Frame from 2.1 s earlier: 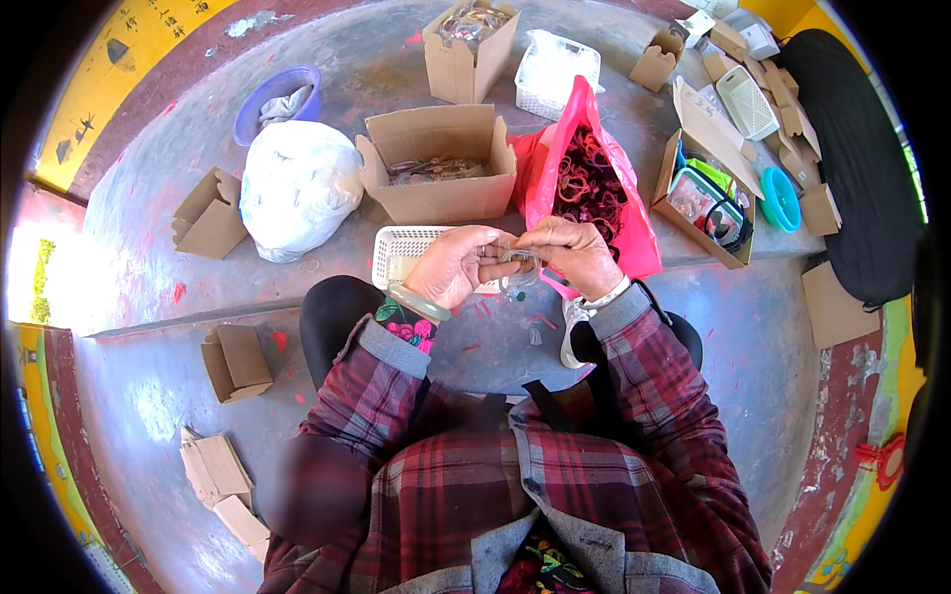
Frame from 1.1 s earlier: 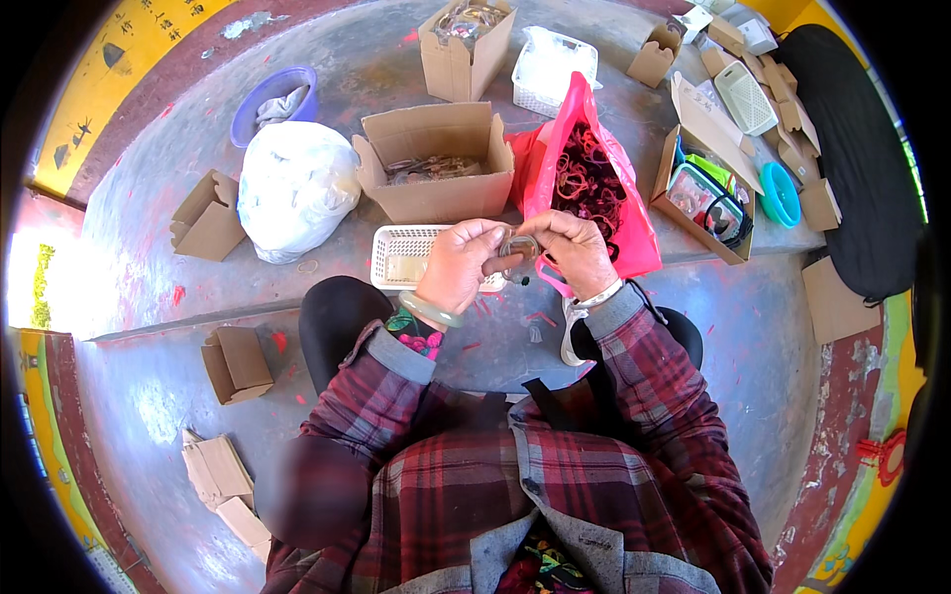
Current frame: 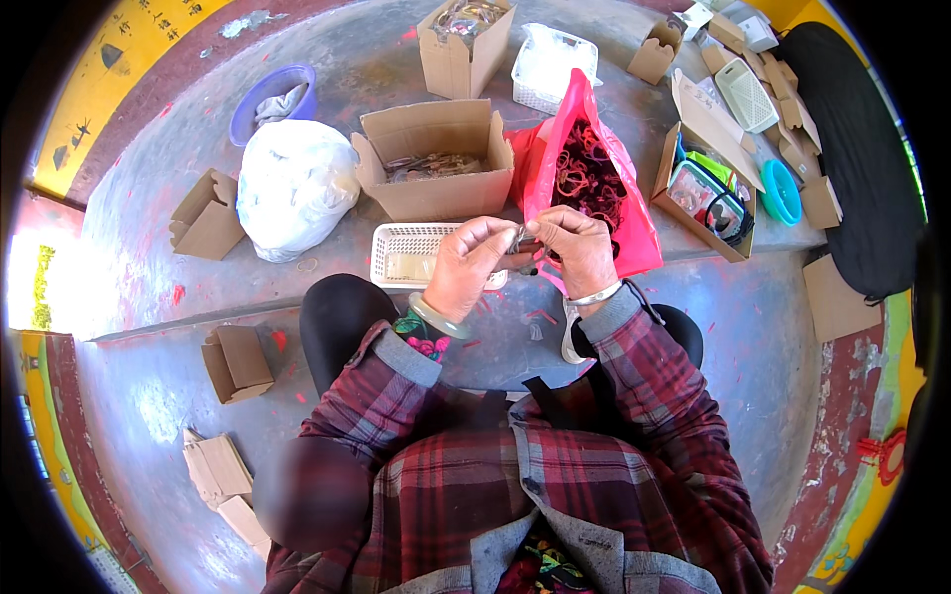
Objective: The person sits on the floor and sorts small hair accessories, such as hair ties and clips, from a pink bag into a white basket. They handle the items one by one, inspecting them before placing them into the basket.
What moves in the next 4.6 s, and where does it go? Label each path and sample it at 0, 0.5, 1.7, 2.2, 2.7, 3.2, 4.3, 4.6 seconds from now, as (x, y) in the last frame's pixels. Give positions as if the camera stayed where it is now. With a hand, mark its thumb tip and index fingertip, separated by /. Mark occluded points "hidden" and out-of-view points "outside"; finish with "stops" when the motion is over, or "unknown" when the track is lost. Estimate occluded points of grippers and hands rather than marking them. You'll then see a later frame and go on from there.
clear packet containing a beaded hair tie: (525, 251) (516, 254) (513, 262) (514, 260) (513, 260) (519, 261) (523, 263) (483, 207)
left hand: (505, 231)/(519, 232) (504, 227)/(513, 233) (509, 232)/(514, 239) (505, 233)/(512, 240) (507, 235)/(513, 242) (504, 232)/(512, 236) (503, 247)/(505, 246) (460, 206)/(466, 207)
right hand: (533, 226)/(532, 227) (529, 225)/(529, 231) (528, 235)/(525, 236) (528, 236)/(526, 233) (530, 239)/(526, 232) (541, 234)/(534, 214) (543, 237)/(537, 228) (554, 224)/(545, 215)

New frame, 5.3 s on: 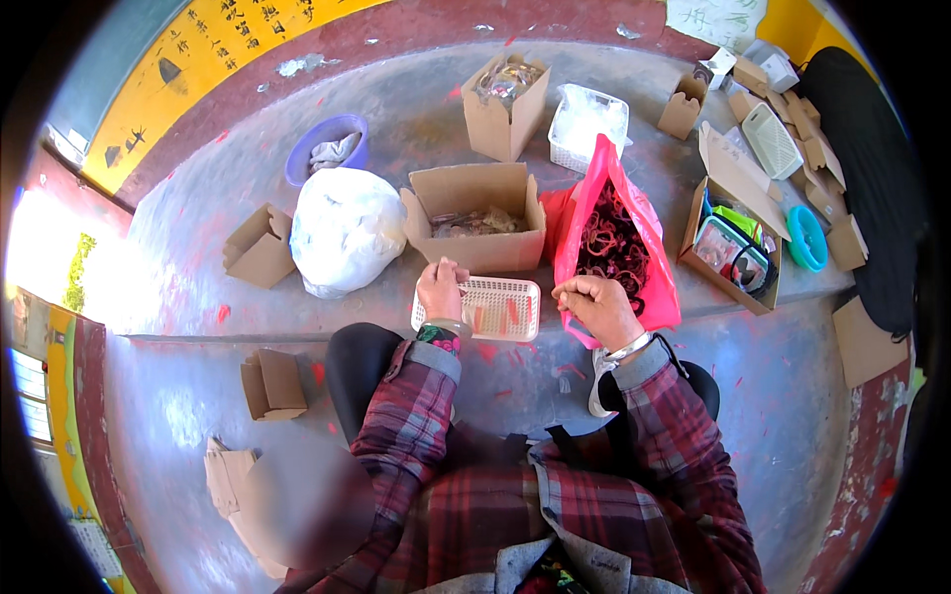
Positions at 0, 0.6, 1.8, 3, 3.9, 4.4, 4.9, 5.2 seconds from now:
left hand: (451, 260)/(461, 265) (502, 321)/(499, 324) (490, 307)/(489, 308) (524, 290)/(526, 292) (528, 288)/(534, 290) (539, 295)/(542, 295) stops
right hand: (565, 297)/(558, 292) (569, 304)/(563, 300) (554, 316)/(548, 312) (542, 304)/(537, 300) (547, 316)/(544, 316) stops

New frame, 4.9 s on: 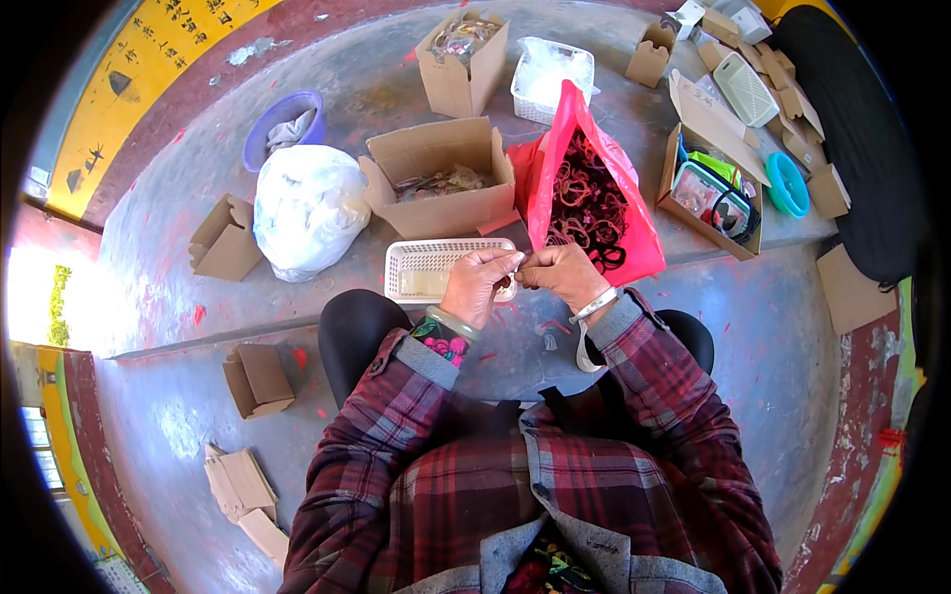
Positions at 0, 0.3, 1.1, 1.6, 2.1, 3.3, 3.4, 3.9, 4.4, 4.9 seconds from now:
small clear bag with red seal strip: (505, 244) (504, 244) (503, 237) (512, 238) (525, 251) (508, 258) (509, 255) (504, 231) (496, 237) (515, 236)
left hand: (515, 254)/(519, 256) (510, 257)/(518, 258) (511, 253)/(516, 252) (522, 259)/(518, 264) (530, 276)/(522, 281) (508, 253)/(518, 249) (509, 253)/(518, 249) (510, 249)/(514, 248) (504, 249)/(520, 253) (516, 256)/(525, 258)
right hand: (522, 277)/(520, 278) (520, 275)/(517, 278) (512, 275)/(511, 278) (530, 256)/(526, 262) (533, 255)/(529, 252) (527, 263)/(523, 264) (527, 263)/(523, 264) (531, 262)/(538, 263) (518, 275)/(526, 268) (539, 265)/(537, 266)

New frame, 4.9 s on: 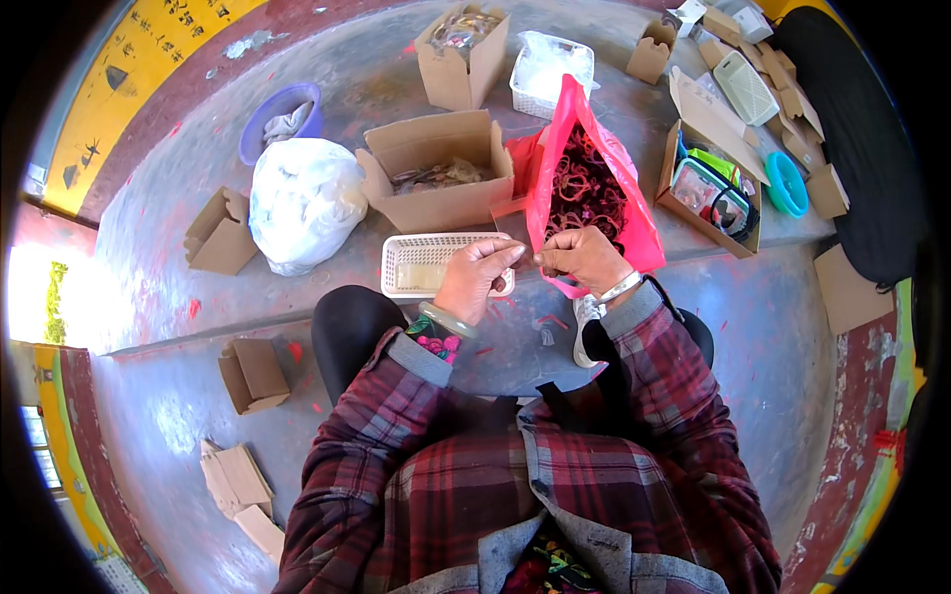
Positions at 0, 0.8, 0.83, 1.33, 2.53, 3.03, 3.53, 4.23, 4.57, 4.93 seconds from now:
small clear bag with red seal strip: (514, 230) (516, 234) (517, 234) (516, 234) (513, 266) (514, 278) (511, 278) (508, 277) (511, 274) (509, 266)
left hand: (515, 250)/(524, 252) (516, 257)/(518, 261) (516, 257)/(518, 261) (518, 254)/(518, 262) (525, 275)/(521, 269) (519, 294)/(524, 281) (515, 305)/(522, 288) (517, 287)/(525, 268) (512, 276)/(524, 265) (515, 270)/(521, 260)
right hand: (537, 260)/(536, 261) (530, 270)/(525, 265) (530, 270)/(526, 265) (543, 247)/(546, 239) (532, 260)/(532, 258) (525, 282)/(521, 275) (514, 302)/(512, 295) (529, 290)/(531, 284) (537, 283)/(534, 274) (535, 278)/(531, 257)

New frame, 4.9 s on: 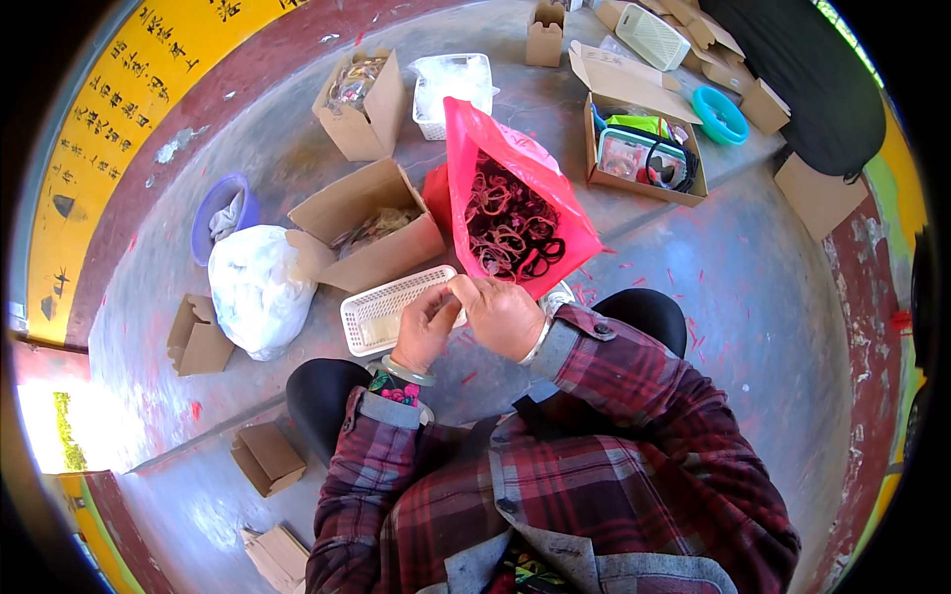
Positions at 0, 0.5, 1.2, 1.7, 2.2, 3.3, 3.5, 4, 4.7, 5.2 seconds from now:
small clear bag with red seal strip: (446, 300) (434, 294) (428, 287) (429, 289) (439, 287) (448, 292) (448, 291) (448, 292) (457, 295) (457, 293)
tan hair tie with blue flower: hidden hidden hidden hidden (508, 184) (510, 202) (514, 217) (519, 218) (500, 242) (468, 275)
left hand: (455, 302)/(459, 290) (434, 293)/(446, 288) (429, 289)/(442, 283) (428, 290)/(442, 281) (436, 293)/(451, 283) (444, 294)/(457, 289) (444, 294)/(457, 289) (444, 294)/(458, 290) (453, 300)/(471, 295) (447, 291)/(467, 287)
right hand: (472, 305)/(462, 287) (454, 327)/(434, 294) (492, 258)/(497, 256) (493, 227)/(497, 231) (526, 169)/(516, 171) (516, 180)/(513, 186) (520, 176)/(517, 185) (525, 200)/(515, 192) (506, 228)/(483, 211) (467, 261)/(446, 248)

